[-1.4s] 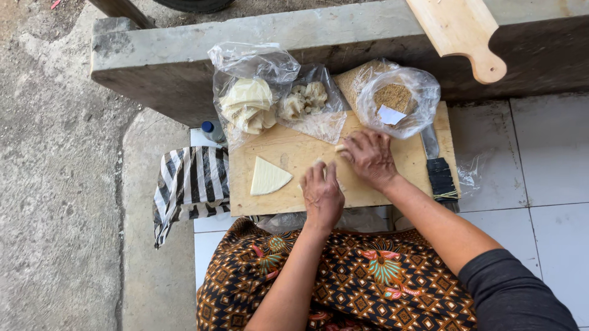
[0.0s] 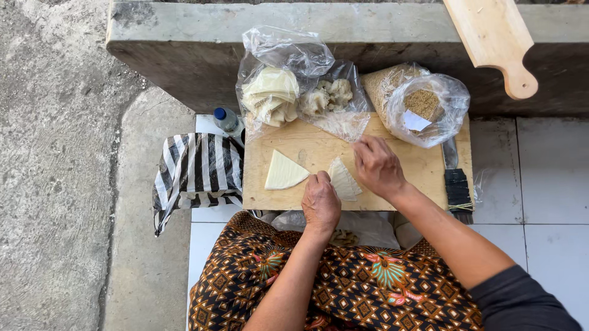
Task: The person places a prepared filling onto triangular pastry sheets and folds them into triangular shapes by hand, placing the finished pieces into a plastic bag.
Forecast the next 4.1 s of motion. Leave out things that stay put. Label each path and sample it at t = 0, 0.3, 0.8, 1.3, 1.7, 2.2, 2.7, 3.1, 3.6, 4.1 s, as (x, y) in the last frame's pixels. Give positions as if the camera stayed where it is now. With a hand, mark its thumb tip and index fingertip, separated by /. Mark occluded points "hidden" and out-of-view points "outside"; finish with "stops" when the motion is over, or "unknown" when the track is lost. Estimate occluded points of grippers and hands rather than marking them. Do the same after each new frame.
white paper scoop: (416, 121) (416, 121) (416, 121) (412, 117) (408, 114) (411, 110) (402, 119) (424, 113) (350, 182) (334, 185)
right hand: (358, 155)/(355, 148) (363, 115)/(361, 107) (421, 130)/(428, 122) (410, 125)/(411, 120) (402, 112)/(401, 108) (414, 109)/(416, 105) (401, 116)/(401, 112) (430, 113)/(431, 109) (351, 178)/(350, 172) (347, 192)/(340, 184)

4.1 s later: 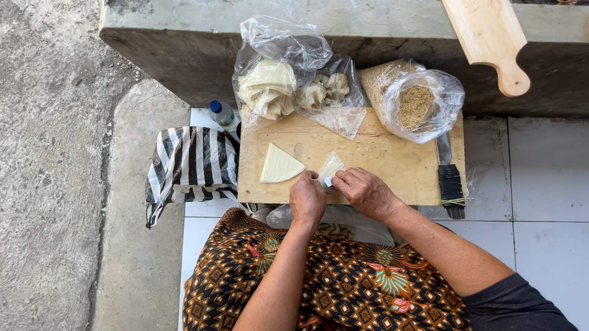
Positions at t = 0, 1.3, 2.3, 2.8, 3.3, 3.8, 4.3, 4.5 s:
white paper scoop: (329, 181) (411, 107) (391, 127) (421, 112) stops
left hand: (316, 181)/(315, 175) (317, 181)/(315, 175) (317, 180)/(316, 174) (319, 177)/(320, 169) (322, 183)/(319, 171) (323, 180)/(322, 174) (324, 182)/(331, 171) (327, 182)/(332, 178)
right hand: (342, 188)/(335, 180) (416, 107)/(417, 102) (398, 128)/(393, 120) (382, 146)/(386, 141) (348, 192)/(352, 189) (349, 193)/(341, 182) (343, 197)/(337, 187) (344, 202)/(336, 191)

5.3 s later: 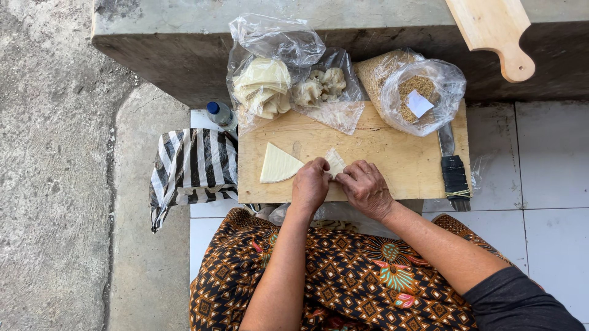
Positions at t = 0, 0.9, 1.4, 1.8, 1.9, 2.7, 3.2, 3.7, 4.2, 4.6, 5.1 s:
white paper scoop: (418, 103) (418, 103) (418, 103) (418, 103) (418, 103) (418, 103) (418, 103) (418, 103) (419, 101) (413, 98) (406, 106)
thin triangular pastry sheet: (334, 165) (334, 163) (334, 162) (331, 160) (333, 157) (340, 213) hidden hidden hidden hidden hidden
left hand: (328, 175)/(327, 172) (328, 178)/(328, 174) (326, 170)/(326, 168) (327, 182)/(325, 160) (325, 180)/(323, 156) (316, 180)/(312, 174) (319, 177)/(311, 170) (324, 176)/(317, 170) (338, 178)/(330, 172) stops
right hand: (343, 182)/(340, 177) (346, 182)/(341, 171) (346, 182)/(338, 167) (337, 175)/(337, 154) (339, 174)/(343, 146) (344, 218)/(350, 209) (437, 114)/(441, 105) (411, 107)/(417, 95) (420, 98)/(424, 89) (412, 100)/(413, 94) (397, 106)/(404, 100)

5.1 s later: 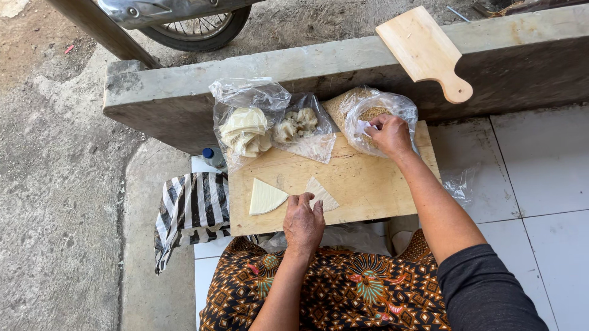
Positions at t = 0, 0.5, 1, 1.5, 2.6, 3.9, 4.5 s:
white paper scoop: (370, 130) (366, 132) (363, 134) (370, 122) (311, 197) (369, 132) (369, 132)
thin triangular pastry sheet: (321, 195) (321, 195) (321, 195) (321, 195) (308, 191) (315, 195) (316, 195)
left hand: (319, 202)/(311, 196) (320, 201)/(311, 197) (318, 201)/(311, 197) (317, 202)/(309, 198) (299, 202)/(296, 203) (308, 197)/(306, 195) (310, 198)/(304, 187)
right hand: (366, 130)/(372, 124) (369, 127)/(369, 124) (364, 135)/(362, 131) (374, 124)/(374, 121) (327, 198)/(318, 192) (379, 133)/(385, 130) (335, 202)/(338, 201)

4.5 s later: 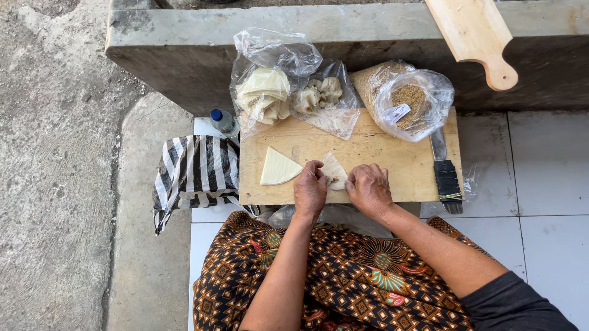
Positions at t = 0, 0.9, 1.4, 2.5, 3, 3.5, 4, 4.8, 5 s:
thin triangular pastry sheet: (334, 174) (331, 170) (330, 169) (332, 165) (330, 164) (328, 161) (328, 159) (350, 204) (346, 201)
left hand: (324, 176)/(319, 164) (323, 179)/(329, 174) (329, 176)/(327, 173) (325, 180)/(328, 176) (323, 174)/(324, 168) (330, 186)/(324, 162) (321, 181)/(321, 156) (346, 277)/(341, 273) (352, 269)/(342, 268)
right hand: (349, 184)/(352, 183) (344, 187)/(339, 178) (340, 175)/(344, 172) (342, 181)/(338, 172) (346, 172)/(338, 166) (335, 179)/(335, 157) (333, 170)/(333, 148) (352, 205)/(354, 201) (350, 210)/(349, 202)

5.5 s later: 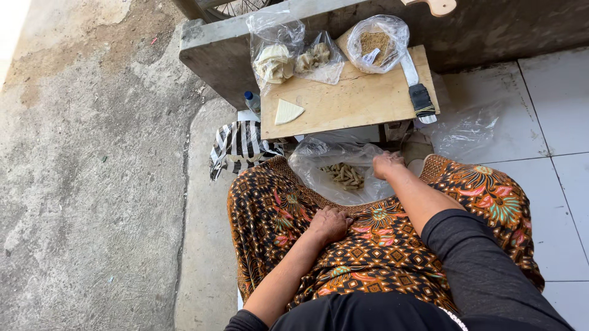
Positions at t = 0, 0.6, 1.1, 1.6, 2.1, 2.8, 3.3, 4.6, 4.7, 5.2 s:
thin triangular pastry sheet: hidden hidden hidden (294, 113) (319, 106) (331, 130) stops
stack of triangular pastry sheets: (287, 112) (287, 112) (287, 112) (284, 116) (284, 128) stops
left hand: (351, 220)/(343, 219) (351, 217)/(344, 217) (354, 204)/(352, 190) (350, 190)/(344, 185) (348, 188)/(343, 182) (356, 152)/(346, 133) (349, 153)/(344, 136) (339, 154)/(336, 140) stops
right hand: (381, 171)/(381, 162) (388, 181)/(387, 178) (286, 135)/(282, 126) (299, 116)/(298, 115) (323, 109)/(324, 107) (338, 94)/(322, 85) (327, 93)/(319, 90) (340, 134)/(331, 117) (343, 135)/(334, 121) (341, 138)/(327, 123)

